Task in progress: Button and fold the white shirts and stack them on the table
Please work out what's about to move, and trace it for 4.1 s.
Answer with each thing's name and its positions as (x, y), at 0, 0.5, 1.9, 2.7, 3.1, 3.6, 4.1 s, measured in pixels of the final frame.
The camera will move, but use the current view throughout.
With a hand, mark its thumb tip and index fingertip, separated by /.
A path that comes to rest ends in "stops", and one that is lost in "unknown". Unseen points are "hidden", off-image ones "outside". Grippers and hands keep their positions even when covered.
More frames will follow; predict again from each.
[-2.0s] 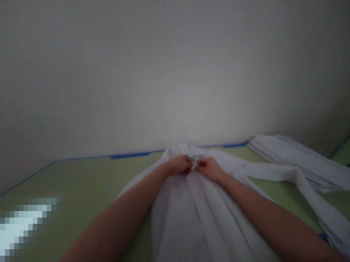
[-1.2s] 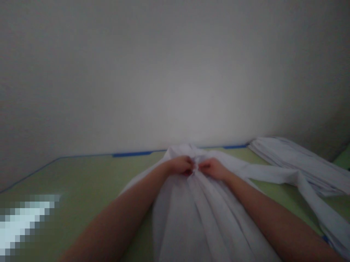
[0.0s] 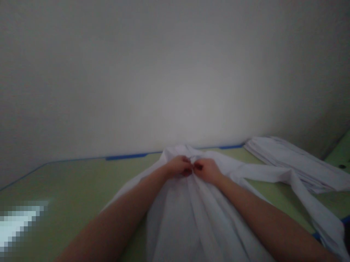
left hand: (193, 169)/(191, 169) (192, 167)/(189, 165) (190, 167)/(190, 164) (191, 166)/(190, 163) (188, 161)/(188, 160) (182, 153)/(182, 153) (192, 179)/(188, 181)

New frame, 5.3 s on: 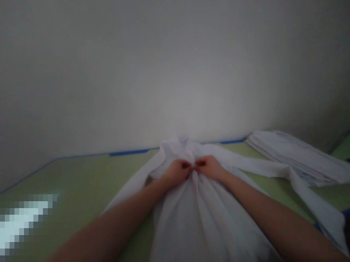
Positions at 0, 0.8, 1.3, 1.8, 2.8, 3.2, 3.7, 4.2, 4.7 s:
white long-sleeved shirt: (198, 199) (198, 200) (198, 200) (198, 200) (198, 198) (198, 198) (200, 199) (203, 199) (205, 205)
left hand: (193, 168)/(190, 175) (193, 170)/(193, 174) (193, 169)/(193, 174) (192, 169)/(192, 174) (189, 159)/(189, 163) (188, 184)/(188, 185) (203, 185)/(195, 188) (204, 182)/(199, 189) (207, 184)/(206, 192)
right hand: (195, 169)/(194, 168) (197, 171)/(194, 169) (194, 170)/(194, 169) (195, 170)/(195, 170) (197, 175)/(196, 175) (201, 169)/(201, 173) (201, 177)/(204, 179) (199, 172)/(201, 173) (198, 170)/(200, 171)

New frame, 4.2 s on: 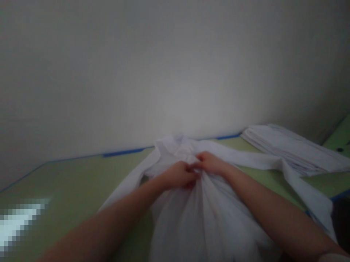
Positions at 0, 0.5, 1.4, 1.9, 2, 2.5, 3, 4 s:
white long-sleeved shirt: (198, 195) (200, 201) (205, 207) (206, 209) stops
left hand: (198, 178)/(194, 185) (202, 180)/(201, 188) (208, 186)/(203, 190) (208, 189)/(204, 193) (208, 190)/(205, 194) (208, 189)/(205, 194) (206, 197)/(205, 200) (210, 190)/(206, 196)
right hand: (194, 168)/(195, 170) (192, 167)/(195, 167) (211, 178)/(218, 184) (210, 184)/(211, 189) (211, 185)/(211, 191) (211, 191)/(208, 196) (211, 194)/(208, 191) (210, 197)/(210, 189)

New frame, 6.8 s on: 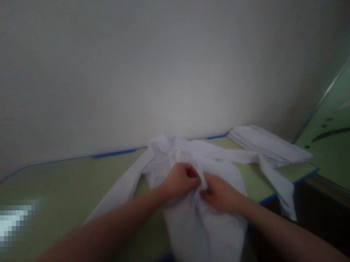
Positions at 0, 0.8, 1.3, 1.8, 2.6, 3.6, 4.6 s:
left hand: (196, 182)/(197, 181) (198, 181)/(197, 183) (203, 177)/(201, 179) (201, 181)/(200, 185) (202, 181)/(202, 184) (203, 181)/(204, 181) (201, 185)/(202, 179)
right hand: (204, 194)/(195, 183) (207, 171)/(205, 173) (206, 183)/(202, 178) (210, 171)/(207, 173) (209, 183)/(206, 186) (209, 195)/(203, 187) (207, 184)/(208, 187)

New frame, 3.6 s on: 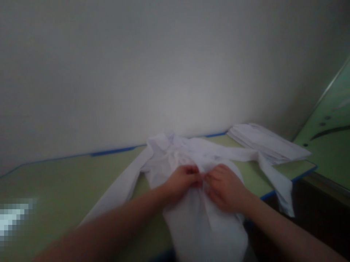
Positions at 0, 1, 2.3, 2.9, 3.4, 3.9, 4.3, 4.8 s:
white long-sleeved shirt: (200, 194) (200, 195) (199, 197) (207, 206) (199, 197) (192, 190) (190, 184) (186, 187)
right hand: (208, 193)/(202, 184) (207, 182)/(207, 185) (231, 237)/(227, 230) outside (202, 172)/(198, 153) (181, 157)/(179, 143) (185, 153)/(185, 142) (184, 148)/(185, 150)

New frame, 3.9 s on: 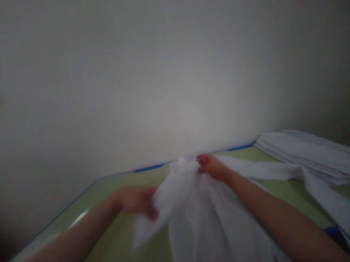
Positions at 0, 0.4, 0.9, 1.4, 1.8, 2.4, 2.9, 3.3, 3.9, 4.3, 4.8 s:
white long-sleeved shirt: (211, 207) (210, 200) (206, 204) stops
left hand: (156, 219)/(166, 210) (203, 171)/(202, 160) (194, 161)/(195, 156) (197, 169)/(197, 165) (195, 166)/(194, 166) (194, 162)/(193, 166) (191, 156)/(190, 159) (185, 158)/(187, 159) (199, 165)/(200, 164) (199, 164)/(196, 160) (197, 162)/(196, 160)
right hand: (199, 172)/(197, 158) (203, 168)/(203, 157) (202, 163)/(204, 165) (202, 167)/(204, 163) (205, 172)/(202, 165) (206, 166)/(201, 161) (205, 166)/(205, 166) (202, 161)/(205, 163) (202, 167)/(201, 169) stops

